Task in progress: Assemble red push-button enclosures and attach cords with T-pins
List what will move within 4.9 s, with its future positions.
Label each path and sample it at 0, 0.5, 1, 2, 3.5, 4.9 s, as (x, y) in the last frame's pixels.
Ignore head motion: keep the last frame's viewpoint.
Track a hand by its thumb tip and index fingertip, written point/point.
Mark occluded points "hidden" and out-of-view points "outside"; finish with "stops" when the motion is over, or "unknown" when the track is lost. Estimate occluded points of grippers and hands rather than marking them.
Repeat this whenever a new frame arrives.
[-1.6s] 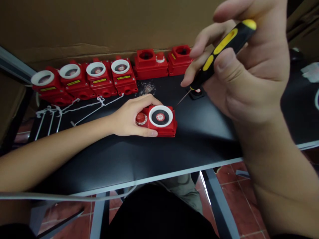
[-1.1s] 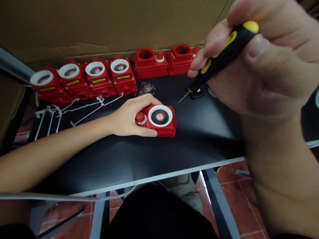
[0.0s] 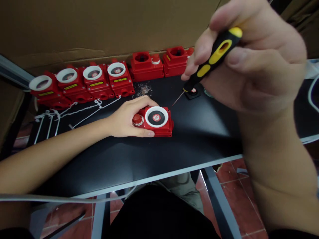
black and yellow screwdriver: (209, 63) (211, 71) (212, 72) (214, 73) (212, 74) (208, 67)
right hand: (223, 65)/(219, 25) (205, 91)/(222, 46) unknown

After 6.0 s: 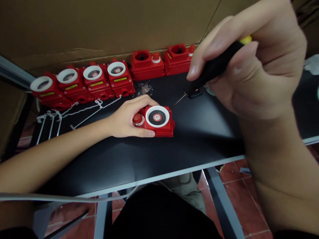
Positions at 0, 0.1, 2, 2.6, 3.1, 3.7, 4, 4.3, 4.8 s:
black and yellow screwdriver: hidden hidden (216, 68) (212, 66) (211, 63) (214, 67) (215, 71) (211, 67) (212, 67)

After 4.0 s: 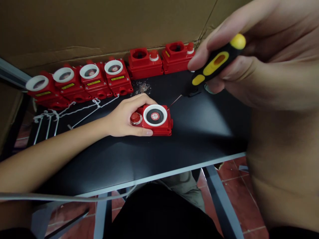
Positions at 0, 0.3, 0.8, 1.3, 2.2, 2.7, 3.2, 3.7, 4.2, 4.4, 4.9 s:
black and yellow screwdriver: (210, 68) (206, 64) (207, 64) (207, 62) (205, 62) (206, 61) (205, 63) (203, 66) (203, 63) stops
right hand: (210, 73)/(216, 40) (201, 72)/(220, 31) (195, 78)/(230, 42) (207, 69)/(208, 32) (188, 83)/(204, 50) (177, 92)/(215, 55) unknown

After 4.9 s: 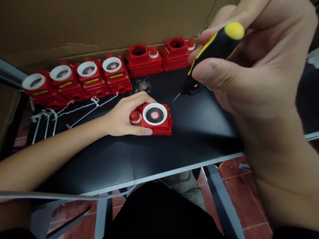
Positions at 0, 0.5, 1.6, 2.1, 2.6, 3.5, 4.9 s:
black and yellow screwdriver: (207, 56) (209, 53) (228, 37) (240, 14) (234, 58) (207, 64) (186, 92)
red push-button enclosure with white ring: (152, 119) (152, 119) (152, 119) (151, 120) (152, 120) (156, 120) (153, 106)
left hand: (156, 137)/(155, 112) (155, 138)/(155, 112) (143, 124)/(151, 103) (151, 120)/(153, 110) (149, 123)/(154, 109) (152, 134)/(158, 109) (148, 117)/(149, 96)
right hand: (187, 76)/(208, 61) (178, 64)/(215, 63) unknown

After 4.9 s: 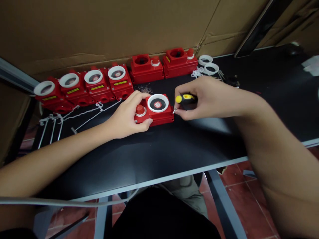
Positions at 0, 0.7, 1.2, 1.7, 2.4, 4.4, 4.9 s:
black and yellow screwdriver: (186, 99) (184, 107) (221, 48) (216, 53) (208, 61) hidden hidden
right hand: (176, 113)/(185, 110) (176, 121)/(180, 116) (204, 54)/(195, 53) unknown

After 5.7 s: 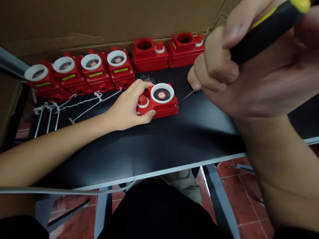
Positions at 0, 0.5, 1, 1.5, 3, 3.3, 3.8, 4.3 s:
black and yellow screwdriver: (245, 48) (225, 44) (225, 56) (228, 36) (227, 42) hidden hidden (225, 54)
right hand: (202, 37)/(181, 45) (234, 46)/(207, 42) (198, 75)/(234, 49) unknown

